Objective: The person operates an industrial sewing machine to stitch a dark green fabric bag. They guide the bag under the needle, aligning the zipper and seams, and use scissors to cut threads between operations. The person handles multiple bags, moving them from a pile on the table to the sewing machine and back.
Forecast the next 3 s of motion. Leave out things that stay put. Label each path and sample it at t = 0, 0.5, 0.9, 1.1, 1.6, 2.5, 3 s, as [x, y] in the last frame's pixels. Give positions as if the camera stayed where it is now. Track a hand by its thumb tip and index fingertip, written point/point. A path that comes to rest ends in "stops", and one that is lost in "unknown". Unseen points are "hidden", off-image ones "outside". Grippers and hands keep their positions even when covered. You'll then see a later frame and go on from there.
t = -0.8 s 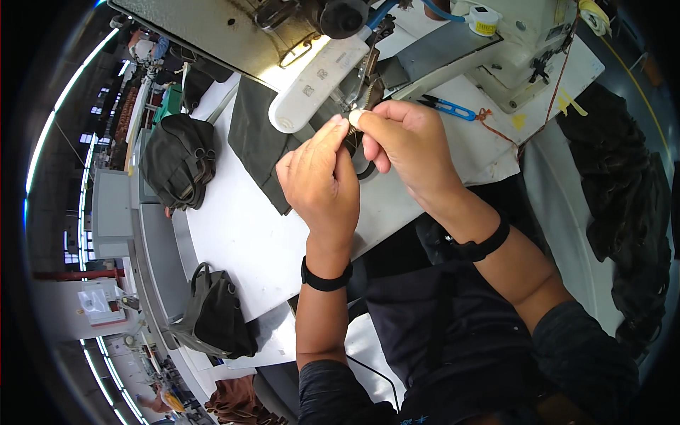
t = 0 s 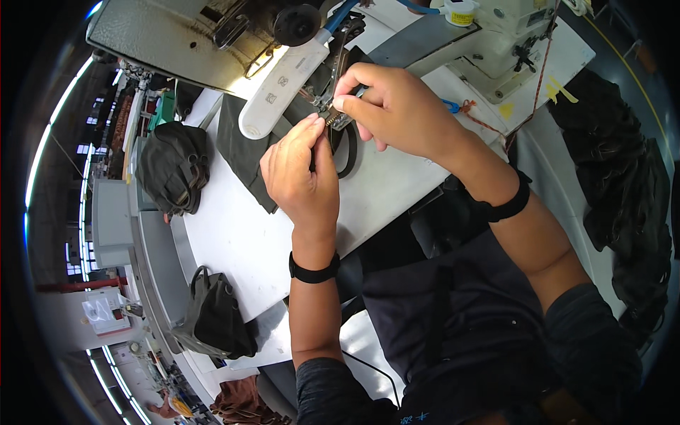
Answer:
right hand: [342, 103]/[343, 102] [335, 91]/[322, 94] [349, 97]/[346, 98] [342, 95]/[346, 101] [345, 102]/[343, 107] [338, 98]/[340, 97] [360, 85]/[356, 79]

